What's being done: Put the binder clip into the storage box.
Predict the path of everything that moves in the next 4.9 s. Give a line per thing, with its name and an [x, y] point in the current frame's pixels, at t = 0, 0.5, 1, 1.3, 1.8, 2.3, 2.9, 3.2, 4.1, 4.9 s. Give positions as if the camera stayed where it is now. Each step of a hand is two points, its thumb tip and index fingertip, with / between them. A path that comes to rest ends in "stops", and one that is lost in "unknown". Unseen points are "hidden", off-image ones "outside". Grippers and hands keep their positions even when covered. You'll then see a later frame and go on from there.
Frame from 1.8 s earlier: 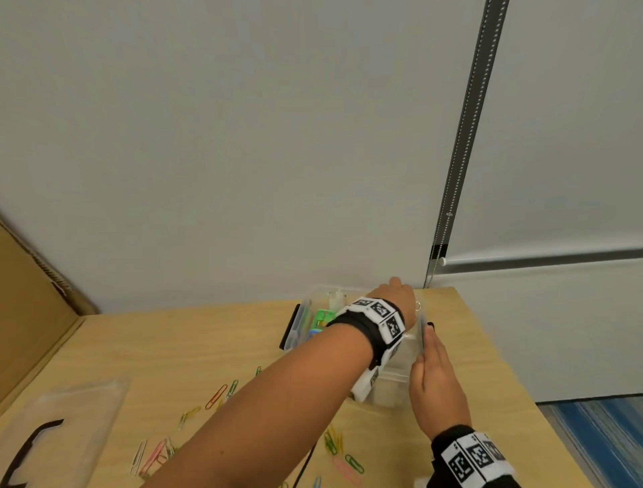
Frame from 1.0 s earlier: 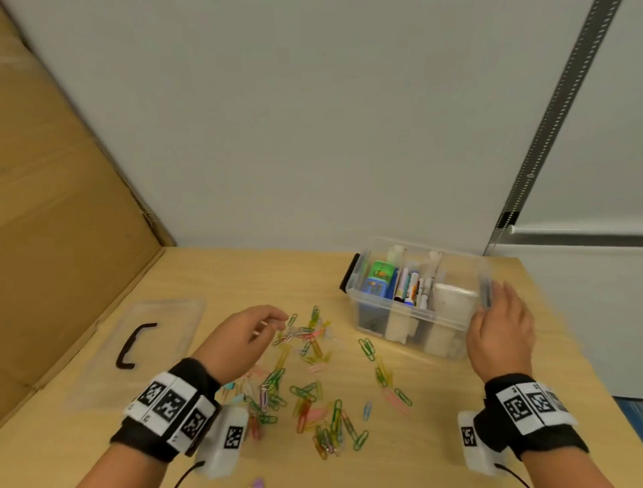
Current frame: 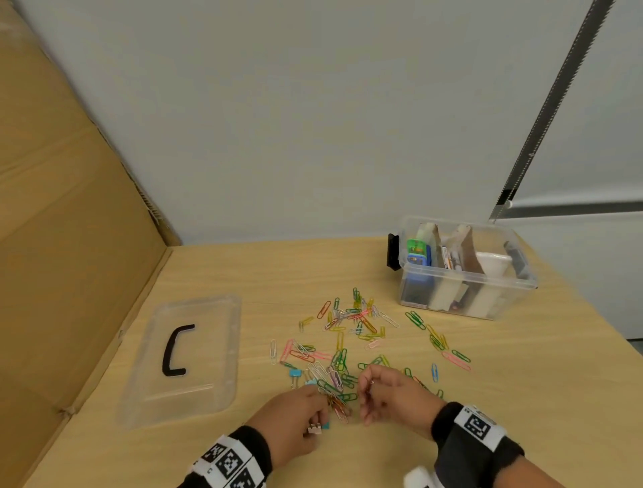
blue binder clip: [295, 374] [295, 374] [295, 374] [295, 373] [291, 383] [286, 386] [345, 320] [368, 312] [310, 323] [285, 349]
blue binder clip: [325, 425] [323, 420] [349, 384] hidden hidden hidden hidden hidden hidden hidden
light blue binder clip: [311, 383] [311, 383] [311, 383] [311, 384] [312, 387] [311, 373] [477, 256] [495, 227] hidden hidden
pale pink binder clip: [314, 430] [280, 395] hidden hidden hidden hidden hidden hidden hidden hidden
left hand: [316, 431]/[328, 421] [284, 401]/[295, 384] [281, 369]/[286, 374] [297, 372]/[298, 361] [296, 389]/[295, 373] [290, 390]/[290, 384] [349, 322]/[351, 327] [372, 313]/[374, 321] [316, 324]/[317, 333] [292, 350]/[295, 360]
right hand: [373, 402]/[362, 394] [320, 425]/[323, 406] [332, 367]/[337, 383] [312, 385]/[306, 374] [307, 383]/[313, 370] [314, 369]/[317, 362] [479, 243]/[475, 252] [502, 225]/[503, 228] [409, 305]/[399, 303] [342, 342]/[343, 339]

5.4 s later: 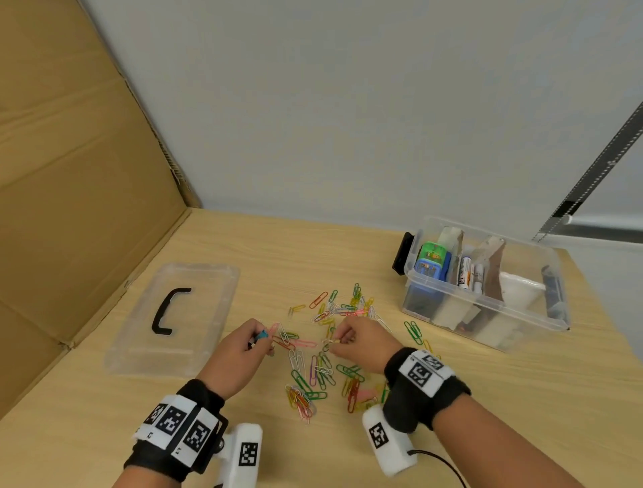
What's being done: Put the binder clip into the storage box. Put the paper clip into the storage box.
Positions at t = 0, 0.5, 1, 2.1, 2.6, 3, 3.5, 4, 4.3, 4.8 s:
blue binder clip: [262, 335] [318, 317] [375, 328] hidden hidden hidden hidden hidden hidden hidden
pile of colored paper clips: [327, 357] [327, 357] [327, 357] [327, 357] [327, 357] [341, 364] [348, 371] [345, 373] [347, 372] [347, 377]
small pale clip: [333, 341] [521, 248] hidden hidden hidden hidden hidden hidden hidden hidden
left hand: [270, 338]/[269, 349] [324, 320]/[326, 326] [382, 330]/[393, 334] [453, 304]/[466, 272] [272, 336]/[273, 311] [306, 358]/[315, 324] [328, 393]/[325, 360] [306, 355]/[332, 325] [319, 306]/[344, 273] [317, 344]/[334, 315]
right hand: [328, 345]/[334, 340] [523, 252]/[528, 248] [543, 280]/[546, 265] [545, 303]/[556, 277] [424, 370]/[437, 346] [371, 390]/[393, 348] [369, 382]/[382, 353] [379, 375]/[373, 339] [364, 305]/[353, 277] [371, 352]/[365, 320]

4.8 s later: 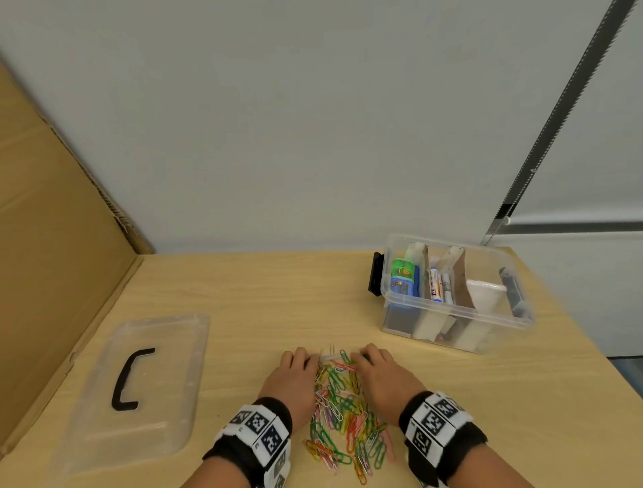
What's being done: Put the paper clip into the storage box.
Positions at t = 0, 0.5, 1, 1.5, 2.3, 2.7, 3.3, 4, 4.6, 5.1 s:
pile of colored paper clips: [342, 413] [351, 420] [352, 428] [361, 422] [361, 422] [361, 422] [361, 422] [361, 422] [350, 424] [352, 427]
bunch of mostly yellow paper clips: hidden hidden [364, 393] [387, 383] [488, 285] hidden hidden hidden hidden hidden
bunch of green and white paper clips: hidden hidden [333, 412] [333, 398] [362, 367] [369, 355] [514, 297] hidden hidden hidden
left hand: [306, 384]/[318, 348] [338, 402]/[341, 379] [343, 421]/[337, 384] [342, 395]/[341, 397] [365, 374]/[369, 363] [371, 365]/[377, 352] [504, 296]/[496, 303] [408, 299]/[423, 293] [314, 380]/[333, 350] [350, 415]/[342, 387]
right hand: [362, 380]/[350, 347] [360, 407]/[355, 382] [384, 396]/[364, 381] [385, 386]/[377, 373] [493, 290]/[486, 287] [489, 287]/[478, 283] [529, 322]/[517, 297] [527, 327]/[522, 299] [367, 396]/[347, 363] [368, 408]/[360, 384]

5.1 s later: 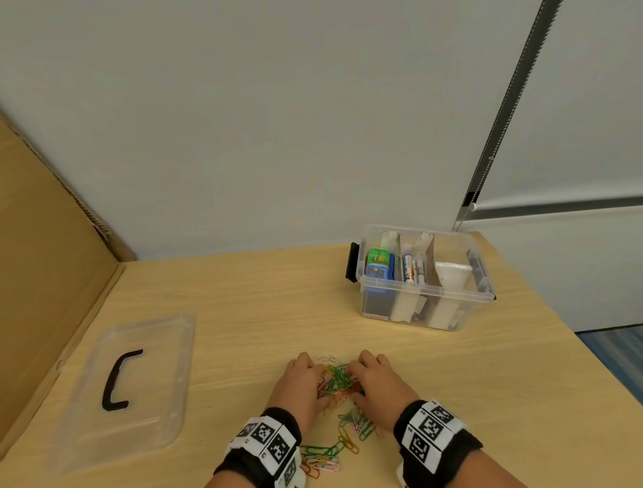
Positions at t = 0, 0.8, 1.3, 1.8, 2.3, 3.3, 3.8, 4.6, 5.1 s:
pile of colored paper clips: [339, 408] [355, 397] [355, 397] [355, 397] [355, 397] [355, 397] [346, 412] [349, 409] [338, 413]
bunch of green and pink paper clips: hidden [322, 363] [335, 340] [340, 342] [424, 296] hidden hidden hidden hidden
bunch of yellow paper clips: hidden [381, 360] [455, 267] hidden hidden hidden hidden hidden hidden
bunch of green paper clips: hidden hidden hidden hidden hidden hidden hidden [351, 381] [345, 354]
bunch of green paper clips: hidden hidden hidden hidden hidden hidden hidden [364, 381] [381, 356]
left hand: [334, 394]/[326, 370] [325, 363]/[330, 359] [334, 346]/[337, 337] [338, 349]/[341, 339] [425, 297]/[429, 292] [412, 286]/[419, 274] [355, 459]/[344, 354] [346, 373]/[346, 370] [344, 353]/[347, 345]
right hand: [351, 386]/[342, 366] [374, 367]/[371, 366] [456, 274]/[455, 268] [452, 276]/[447, 272] [489, 295]/[480, 271] [486, 296]/[481, 272] [367, 455]/[364, 352] [369, 378]/[358, 371] [380, 367]/[377, 358]

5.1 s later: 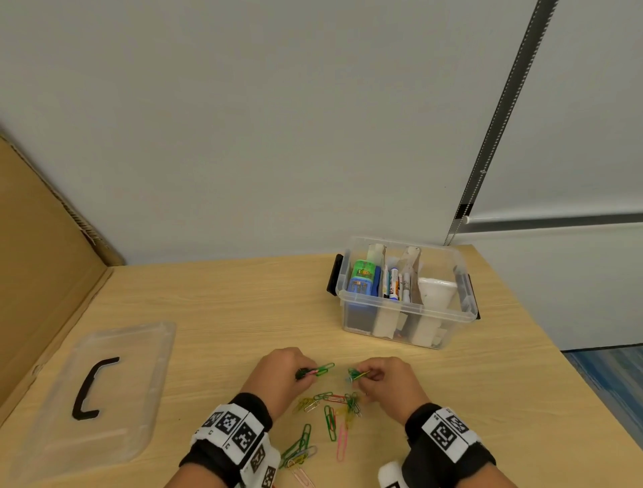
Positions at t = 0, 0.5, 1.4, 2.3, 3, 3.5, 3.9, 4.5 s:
bunch of green paper clips: [320, 370] [314, 350] [406, 304] hidden hidden hidden hidden hidden
bunch of green paper clips: [357, 374] [442, 277] hidden hidden hidden hidden hidden hidden
bunch of pink and orange paper clips: hidden hidden hidden hidden hidden [244, 440] [252, 430] [236, 392]
bunch of pink and yellow paper clips: hidden hidden hidden hidden hidden [331, 414] [322, 406] [310, 403]
left hand: [318, 370]/[324, 361] [315, 354]/[319, 346] [406, 302]/[409, 298] [406, 293]/[419, 286] outside/[265, 400] [252, 455]/[254, 423] [249, 427]/[255, 418] [232, 397]/[243, 401]
right hand: [355, 385]/[352, 376] [441, 285]/[439, 275] [468, 311]/[464, 288] [471, 314]/[466, 290] [338, 450]/[328, 391] [339, 406]/[331, 394] [342, 399]/[327, 388] [303, 403]/[314, 388]

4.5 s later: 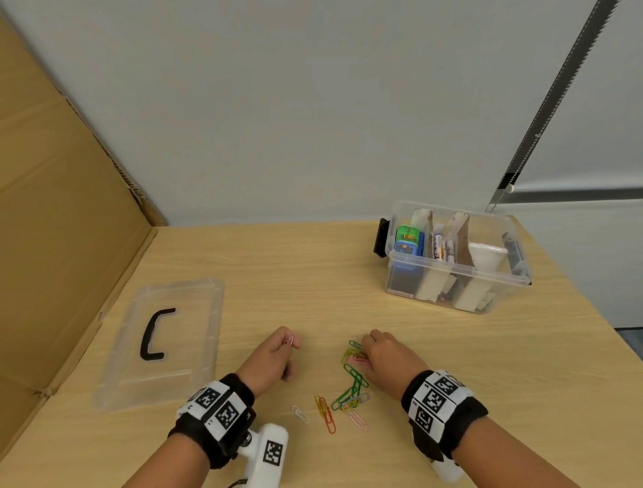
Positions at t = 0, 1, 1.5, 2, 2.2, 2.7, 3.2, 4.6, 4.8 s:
bunch of pink and orange paper clips: [291, 341] [329, 392] [365, 318] [428, 287] [465, 258] hidden hidden hidden hidden
bunch of pink and yellow paper clips: [359, 356] [396, 337] [510, 246] hidden hidden hidden hidden hidden hidden
green paper clip: hidden hidden hidden hidden hidden hidden hidden [379, 337] [406, 353]
pale pink paper clip: [357, 419] [357, 419] [357, 419] hidden hidden hidden hidden [346, 402] [348, 401]
left hand: [287, 346]/[298, 350] [317, 392]/[313, 382] [358, 330]/[357, 328] [431, 295]/[429, 294] [472, 262]/[466, 262] [500, 266]/[488, 263] [402, 282]/[410, 278] [342, 405]/[349, 391] [347, 402]/[353, 391]
right hand: [353, 355]/[361, 343] [393, 343]/[394, 345] [504, 249]/[507, 254] [499, 243]/[487, 241] [521, 264]/[516, 246] [532, 270]/[515, 249] [514, 275]/[515, 250] [383, 353]/[376, 335] [399, 355]/[401, 357]

